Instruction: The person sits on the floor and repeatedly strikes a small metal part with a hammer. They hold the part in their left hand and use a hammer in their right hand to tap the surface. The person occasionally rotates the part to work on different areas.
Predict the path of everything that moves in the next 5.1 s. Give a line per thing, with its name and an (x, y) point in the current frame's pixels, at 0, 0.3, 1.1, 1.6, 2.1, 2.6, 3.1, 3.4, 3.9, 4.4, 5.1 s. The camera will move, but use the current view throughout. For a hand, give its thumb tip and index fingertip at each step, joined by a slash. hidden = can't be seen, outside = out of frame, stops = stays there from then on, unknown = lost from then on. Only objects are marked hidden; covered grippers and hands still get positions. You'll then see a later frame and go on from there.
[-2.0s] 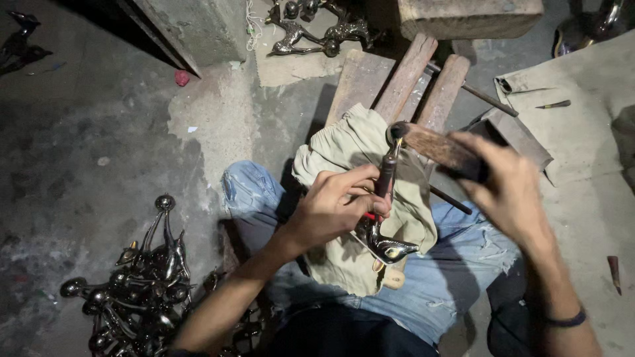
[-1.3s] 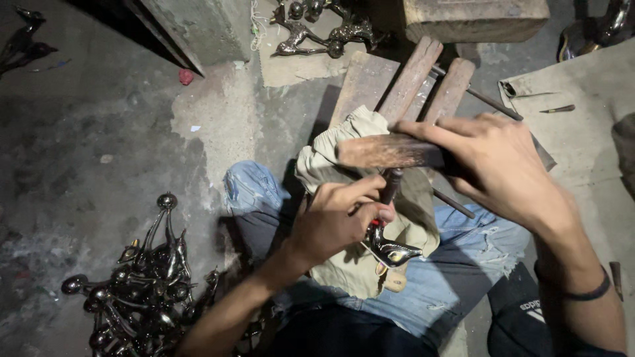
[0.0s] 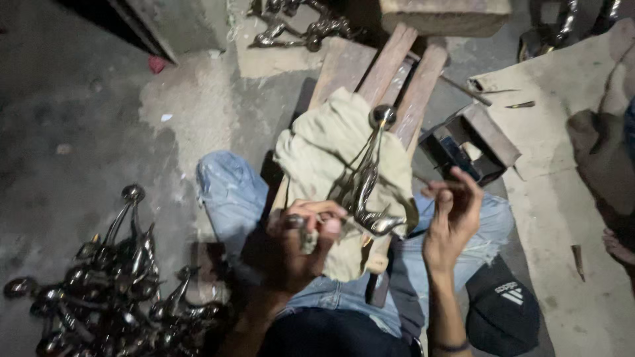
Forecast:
metal chisel with red band: (300, 228) (317, 239) (280, 227) (268, 251) (274, 264) (312, 298) (304, 286) (300, 290) (228, 305) (217, 299) (262, 262)
shiny dark metal deer figurine: (365, 183) (362, 201) (338, 198) (314, 252) (330, 262) (333, 272) (330, 262) (333, 257) (307, 284) (308, 280) (331, 257)
pale beige cloth: (337, 174) (337, 174) (337, 174) (337, 174) (337, 174) (334, 191) (350, 191) (349, 200) stops
white string: (355, 226) (344, 235) (325, 251) (302, 281) (325, 257) (329, 246) (329, 246) (329, 246) (331, 248) (334, 235) (342, 250)
left hand: (333, 227)/(319, 226) (355, 240)/(342, 212) (298, 217)/(293, 220) (288, 240)/(289, 237) (307, 270)/(303, 244) (341, 302)/(329, 290) (337, 295)/(324, 277) (333, 292)/(318, 273) (266, 303)/(248, 316) (255, 300)/(229, 312) (285, 268)/(268, 269)
right hand: (446, 190)/(455, 173) (374, 199)/(404, 153) (345, 189)/(350, 152) (347, 243)/(322, 211) (384, 242)/(382, 217) (369, 184)/(363, 155) (425, 177)/(445, 162) (372, 247)/(379, 231) (378, 267)/(380, 246) (378, 257)/(383, 245) (360, 268)/(376, 249)

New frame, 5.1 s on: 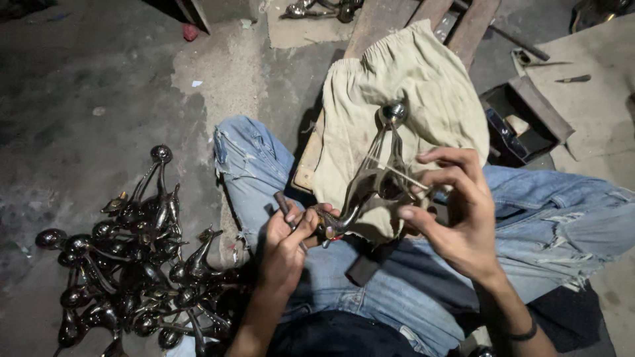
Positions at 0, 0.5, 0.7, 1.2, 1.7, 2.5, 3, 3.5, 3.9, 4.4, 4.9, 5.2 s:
wooden mallet stick: (369, 264) hidden hidden hidden hidden hidden hidden hidden hidden hidden (533, 222) (524, 250)
metal chisel with red band: (289, 212) (289, 211) (288, 211) (278, 216) (278, 218) (275, 218) (280, 207) (300, 208) (243, 195) (299, 164) (329, 178) (370, 183)
shiny dark metal deer figurine: (372, 183) (365, 178) (365, 176) (363, 176) (364, 178) (365, 175) (366, 172) (368, 163) (376, 151) stops
white string: (387, 169) (361, 160) (360, 158) (363, 159) (359, 156) (362, 151) (369, 151) (361, 140) (379, 144) stops
left hand: (313, 220)/(295, 220) (310, 212)/(294, 217) (311, 211)/(296, 215) (311, 217)/(290, 214) (315, 217)/(292, 217) (319, 222)/(293, 219) (310, 205)/(288, 212) (327, 208)/(312, 215) (259, 184)/(260, 185) (312, 176)/(305, 155) (343, 193)/(341, 176) (381, 181)/(389, 166)
right hand: (400, 211)/(421, 189) (388, 182)/(400, 173) (390, 183)/(403, 171) (421, 201)/(425, 188) (424, 208)/(419, 200) (405, 198)/(407, 177) (406, 186)/(404, 170) (387, 170)/(377, 149) (463, 185)/(465, 189) (430, 227)/(430, 215) (565, 218)/(575, 203) (542, 231)/(565, 226)

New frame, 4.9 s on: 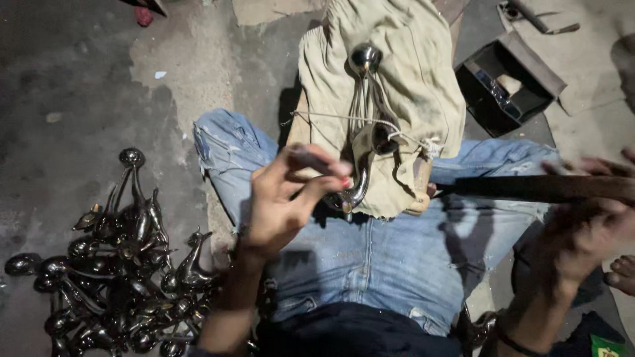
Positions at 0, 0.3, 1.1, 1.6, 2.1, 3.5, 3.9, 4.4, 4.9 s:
wooden mallet stick: (546, 188) (532, 218) (493, 179) (559, 190) (509, 245) (517, 149) (491, 183) (453, 184) (498, 174)
metal chisel with red band: (319, 166) (366, 166) (365, 164) (372, 180) (383, 178) (369, 163) (381, 173) (378, 170) (382, 166)
left hand: (337, 181)/(333, 162) (377, 162)/(386, 145) (373, 156)/(377, 140) (359, 171)/(380, 156) (368, 172)/(388, 154) (369, 160)/(378, 144) (364, 172)/(382, 152) (365, 165)/(383, 149) (355, 168)/(385, 147)
right hand: (580, 181)/(588, 163) (550, 196)/(573, 187) (465, 198)/(475, 201) (487, 203)/(532, 163) (530, 191)/(505, 162) (555, 175)/(566, 136) (537, 151)/(537, 129) (514, 174)/(491, 136) (530, 192)/(532, 145)

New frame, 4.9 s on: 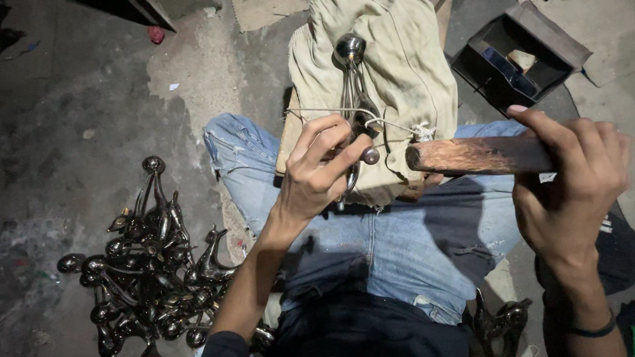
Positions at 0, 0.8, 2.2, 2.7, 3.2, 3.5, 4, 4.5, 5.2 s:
wooden mallet stick: (491, 156) (547, 163) (490, 147) (501, 144) (501, 134) (545, 122) (452, 161) (504, 135) (529, 65)
metal chisel with red band: (366, 157) (362, 157) (333, 148) (352, 149) (356, 150) (356, 153) (354, 162) (289, 128) (282, 80)
left hand: (343, 161)/(366, 137) (345, 160)/(363, 136) (339, 145)/(349, 128) (353, 151)/(358, 131) (354, 153)/(361, 132) (347, 156)/(360, 133) (351, 165)/(360, 143) (304, 125)/(294, 113) (300, 85)/(288, 71)
right hand: (528, 173)/(521, 124) (519, 163)/(538, 104) (504, 166)/(501, 115) (508, 158)/(518, 130) (538, 156)/(537, 116) (561, 151)/(579, 95) (535, 131)/(508, 103) (530, 160)/(533, 113) (469, 126)/(489, 85)

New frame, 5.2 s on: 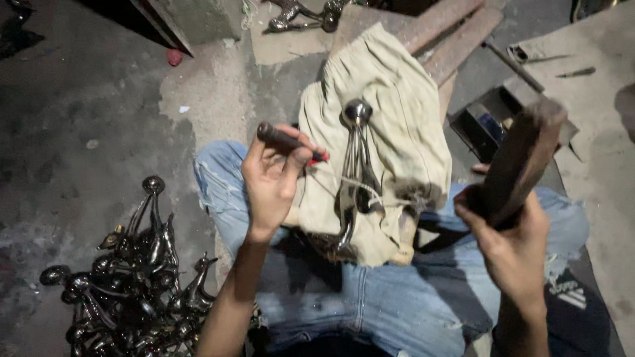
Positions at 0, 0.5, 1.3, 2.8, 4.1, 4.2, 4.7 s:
wooden mallet stick: (518, 164) (473, 174) (399, 268) (311, 303) (437, 155) (472, 140) (459, 112)
metal chisel with red band: (292, 144) (283, 135) (285, 131) (298, 191) (287, 162) (294, 138) (363, 145)
white string: (362, 185) (363, 187) (351, 168) (331, 187) (345, 203) stops
left hand: (307, 150)/(298, 135) (294, 138)/(289, 128) (296, 132)/(290, 126) (315, 191)/(306, 185) (298, 163)/(303, 160) (307, 152)/(307, 145) (370, 158)/(378, 139)
right hand: (460, 207)/(481, 173) (418, 220)/(427, 187) (386, 252)/(383, 220) (351, 243)/(349, 227) (401, 202)/(411, 174) (426, 184)/(440, 161) (433, 146)/(445, 106)

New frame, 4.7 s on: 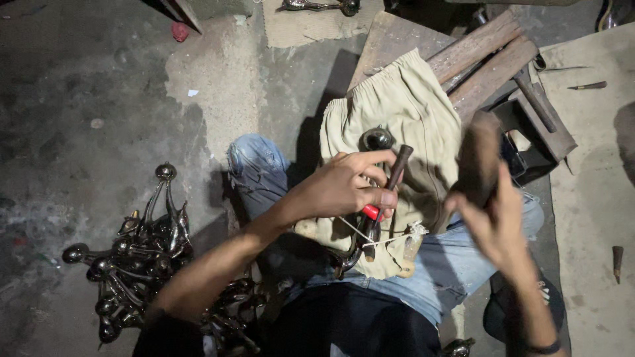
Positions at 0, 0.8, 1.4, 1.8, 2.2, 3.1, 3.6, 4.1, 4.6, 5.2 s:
wooden mallet stick: (480, 164) (452, 159) (504, 120) (469, 136) (434, 144) (452, 57) (444, 104) (454, 69) (489, 73) (463, 160)
metal chisel with red band: (389, 185) (401, 190) (397, 186) (392, 187) (389, 185) (367, 194) (373, 185) (375, 184) (383, 189) (398, 189)
left hand: (395, 203)/(402, 179) (399, 203)/(415, 185) (395, 202)/(407, 183) (394, 203)/(405, 184) (387, 197)/(400, 169) (377, 204)/(370, 169) (383, 194)/(378, 174) (382, 191)/(376, 155) (388, 199)/(384, 160) (397, 205)/(405, 168)
right hand: (451, 190)/(467, 154) (448, 187)/(462, 140) (466, 169)/(483, 129) (458, 169)/(467, 122) (438, 184)/(432, 139) (463, 125)/(462, 64) (434, 155)/(450, 115) (440, 123)/(461, 90) (464, 122)/(482, 81) (477, 194)/(460, 151)

